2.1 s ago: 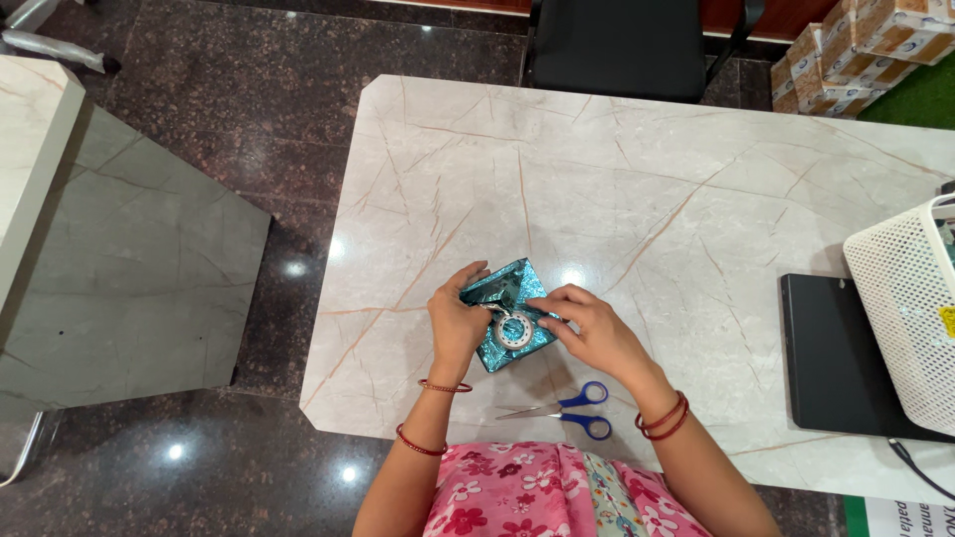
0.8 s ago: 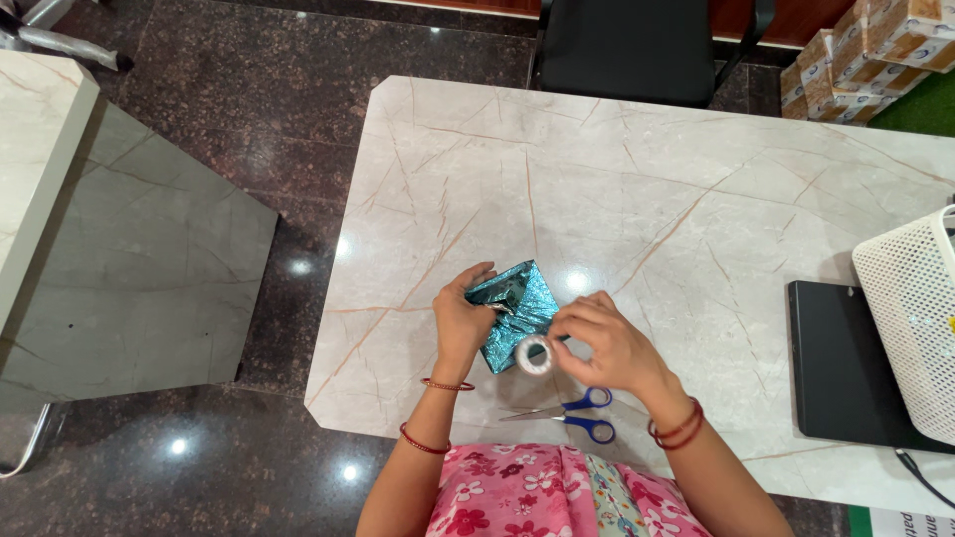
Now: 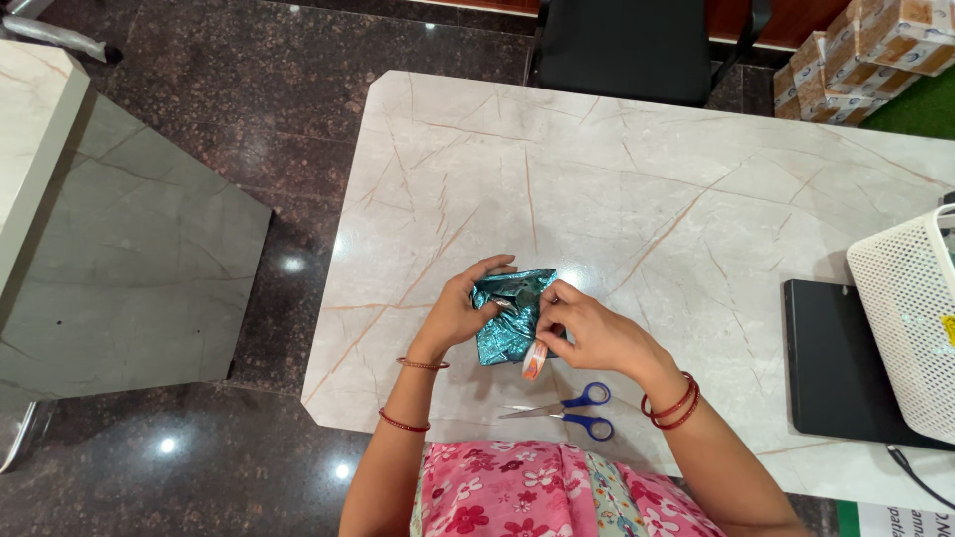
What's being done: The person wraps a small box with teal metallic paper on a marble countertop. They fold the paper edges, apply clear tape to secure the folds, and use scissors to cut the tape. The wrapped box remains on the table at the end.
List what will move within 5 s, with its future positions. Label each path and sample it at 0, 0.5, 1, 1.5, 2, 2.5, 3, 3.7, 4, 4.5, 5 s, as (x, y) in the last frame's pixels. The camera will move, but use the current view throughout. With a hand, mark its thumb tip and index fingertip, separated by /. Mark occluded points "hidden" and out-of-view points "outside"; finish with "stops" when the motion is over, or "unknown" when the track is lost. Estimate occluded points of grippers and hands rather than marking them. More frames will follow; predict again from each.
small roll of clear tape: (534, 359) (530, 345) (527, 340) (530, 342) (532, 339) (533, 336) (536, 334) (526, 361) (517, 370) (509, 374) (522, 373)
left hand: (498, 308)/(511, 258) (501, 311)/(506, 254) (500, 310)/(503, 253) (497, 304)/(481, 265) (499, 323)/(513, 316) (513, 331)/(527, 324) (504, 327)/(516, 328) (507, 338)/(515, 328) (526, 333)/(511, 333) (534, 349)/(519, 329) (530, 349)/(516, 324)
right hand: (541, 340)/(544, 336) (544, 328)/(545, 324) (545, 328)/(552, 312) (549, 349)/(567, 313) (517, 359)/(548, 332) (523, 351)/(554, 320) (536, 339)/(547, 320) (533, 360)/(533, 342) (525, 367)/(530, 352) (518, 373)/(529, 368) (545, 373)/(535, 319)

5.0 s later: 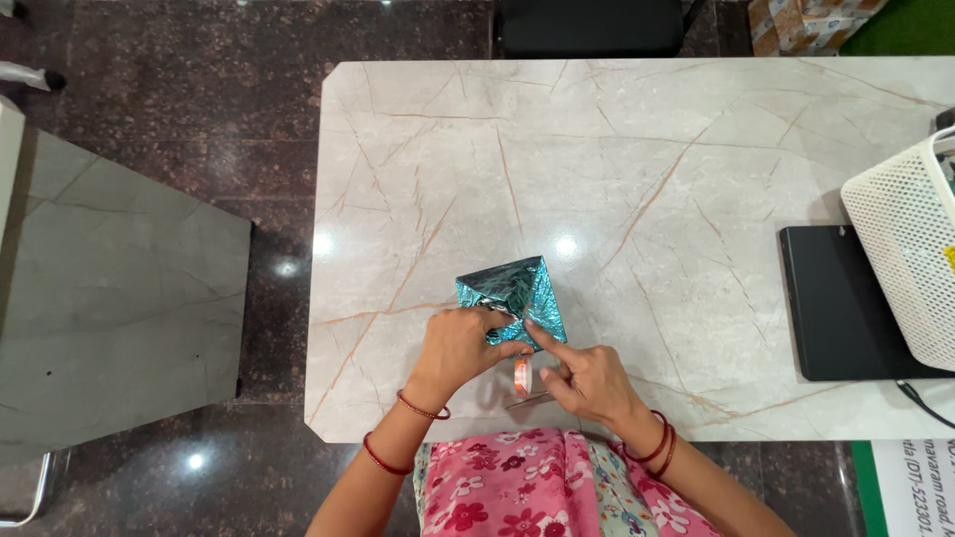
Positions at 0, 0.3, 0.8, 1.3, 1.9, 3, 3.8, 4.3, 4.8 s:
blue-handled scissors: (594, 399) (594, 399) (594, 399) (594, 399) (594, 399) (594, 399) (594, 399) (579, 398) (641, 396)
left hand: (528, 349)/(511, 324) (520, 353)/(508, 313) (542, 394)/(499, 384) (528, 389)/(514, 380) (532, 388)/(520, 379) (533, 389)/(521, 384) (521, 385)/(505, 359) (522, 380)/(507, 357) (516, 378)/(514, 361)
right hand: (547, 371)/(529, 318) (551, 383)/(523, 336) (561, 377)/(537, 319) (547, 357)/(532, 334) (528, 361)/(527, 332) (530, 361)/(527, 331) (525, 354)/(527, 328) (614, 404)/(605, 377) (669, 420)/(660, 401)

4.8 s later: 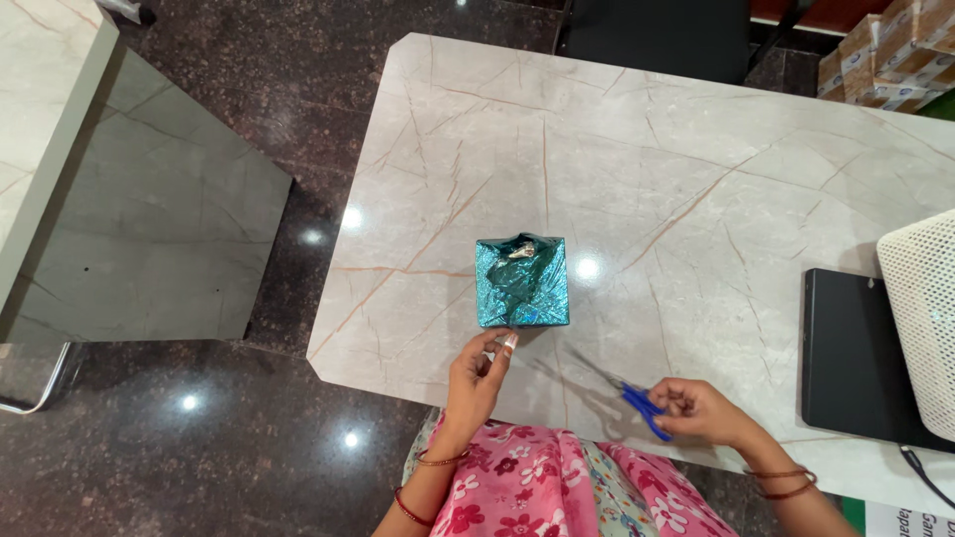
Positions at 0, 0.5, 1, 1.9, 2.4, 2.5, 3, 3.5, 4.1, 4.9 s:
small roll of clear tape: (504, 346) (503, 348) (506, 351) (506, 350) (505, 353) (504, 354) (444, 344) (476, 298) (481, 298) (443, 296)
blue-handled scissors: (628, 392) (588, 370) (603, 377) (579, 355) (581, 353) (580, 352) (561, 370) stops
left hand: (510, 348)/(511, 333) (508, 348)/(513, 337) (507, 351)/(514, 339) (519, 356)/(512, 337) (518, 357)/(513, 341) (516, 358)/(512, 342) (480, 351)/(451, 326) (527, 331)/(487, 293) (519, 330)/(493, 296) (449, 307)/(440, 282)
right hand: (653, 426)/(647, 406) (618, 402)/(626, 393) (636, 406)/(641, 397) (612, 383)/(616, 371) (615, 370)/(612, 366) (615, 367)/(611, 364) (594, 383)/(588, 360) (545, 372)/(535, 325) (549, 361)/(546, 300) (555, 280)/(573, 217)

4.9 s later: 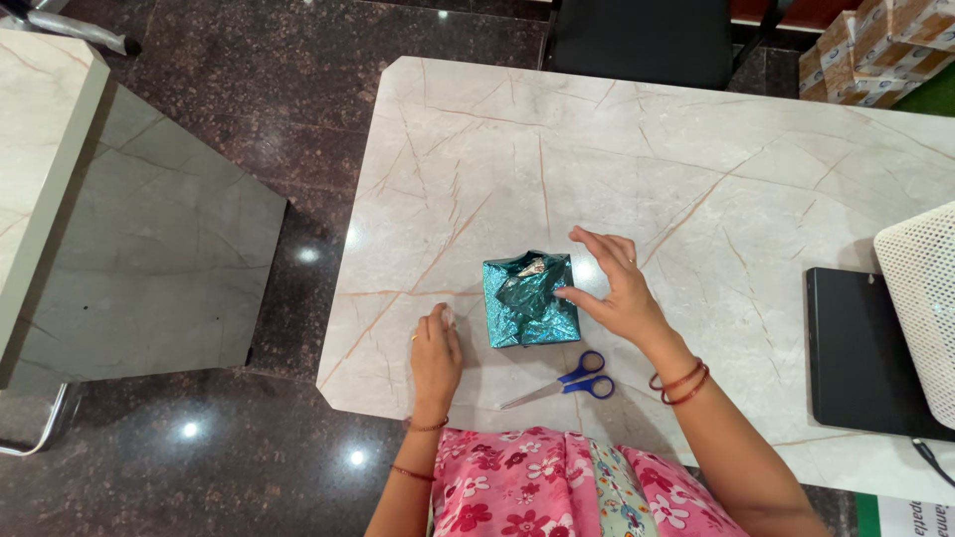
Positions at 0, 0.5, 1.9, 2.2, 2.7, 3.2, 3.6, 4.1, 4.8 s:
left hand: (453, 326)/(443, 302) (464, 328)/(467, 319) (526, 309)/(535, 287) (527, 305)/(532, 283) (528, 294)/(527, 278) (547, 305)/(513, 290) (526, 304)/(518, 298) (527, 309)/(517, 298) (528, 313)/(532, 296)
right hand: (559, 296)/(574, 234) (548, 271)/(542, 247) (564, 257)/(542, 263) (545, 293)/(555, 237) (553, 272)/(539, 259) (554, 269)/(538, 257) (555, 276)/(537, 262) (537, 310)/(557, 301) (542, 271)/(543, 265)

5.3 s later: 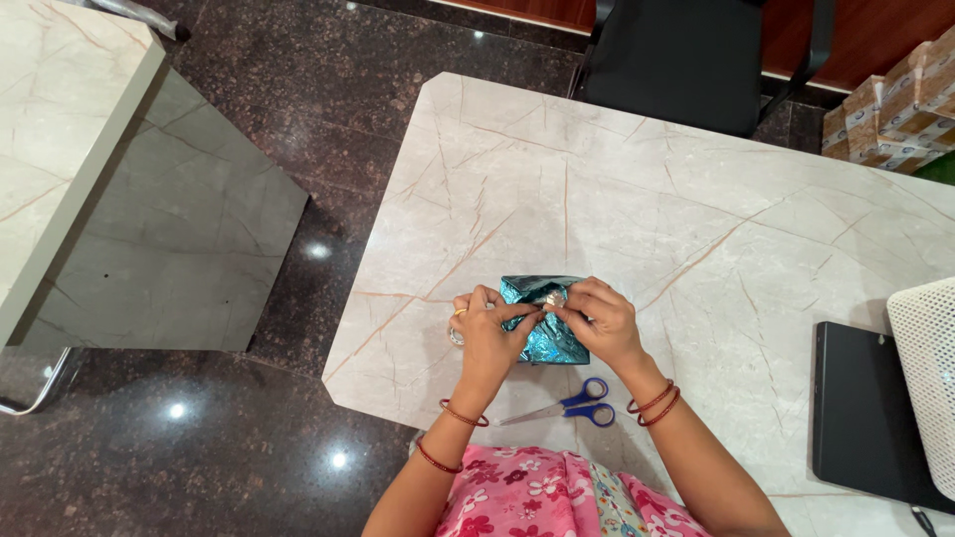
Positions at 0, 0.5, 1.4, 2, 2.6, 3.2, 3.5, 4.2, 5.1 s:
left hand: (540, 318)/(534, 310) (541, 318)/(534, 305) (537, 319)/(534, 310) (525, 322)/(522, 316) (523, 322)/(536, 297) (523, 317)/(541, 300) (517, 301)/(535, 283) (512, 299)/(523, 283) (512, 310)/(532, 295)
right hand: (551, 307)/(563, 304) (542, 309)/(561, 279) (562, 318)/(562, 313) (551, 342)/(550, 338) (546, 343)/(545, 341) (522, 356)/(553, 326) (505, 377)/(574, 311) (489, 373)/(537, 298) (497, 371)/(547, 298)

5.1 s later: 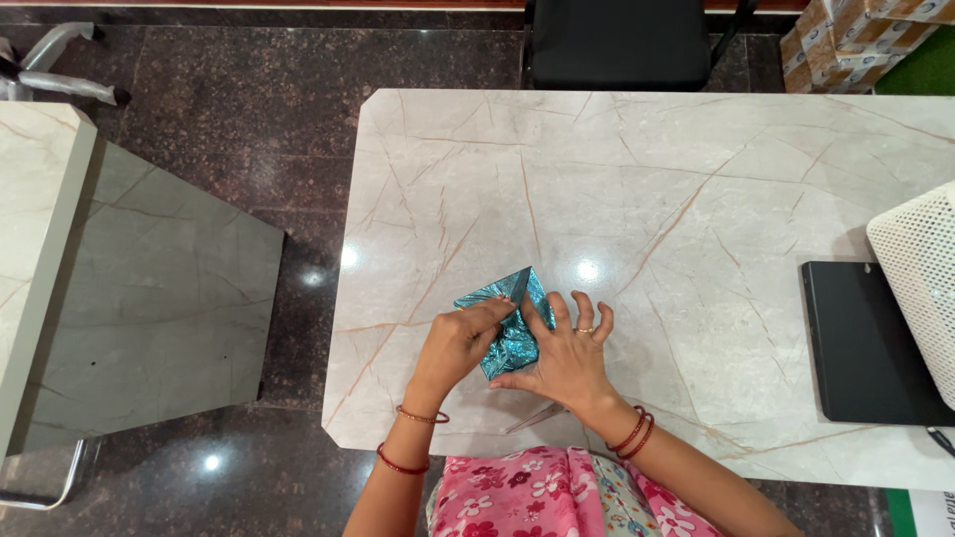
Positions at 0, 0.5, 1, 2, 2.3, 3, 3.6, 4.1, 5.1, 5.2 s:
left hand: (492, 323)/(508, 305) (499, 333)/(513, 314) (503, 344)/(518, 326) (502, 352)/(514, 326) (499, 343)/(512, 324) (468, 334)/(472, 299) (468, 320)/(465, 291) (462, 360)/(460, 340) (494, 361)/(496, 339) (492, 357)/(495, 338)
right hand: (490, 387)/(526, 303) (518, 372)/(526, 328) (532, 370)/(528, 355) (530, 355)/(524, 343) (530, 359)/(522, 345) (527, 359)/(525, 348) (525, 355)/(524, 347) (522, 350)/(528, 346) stops

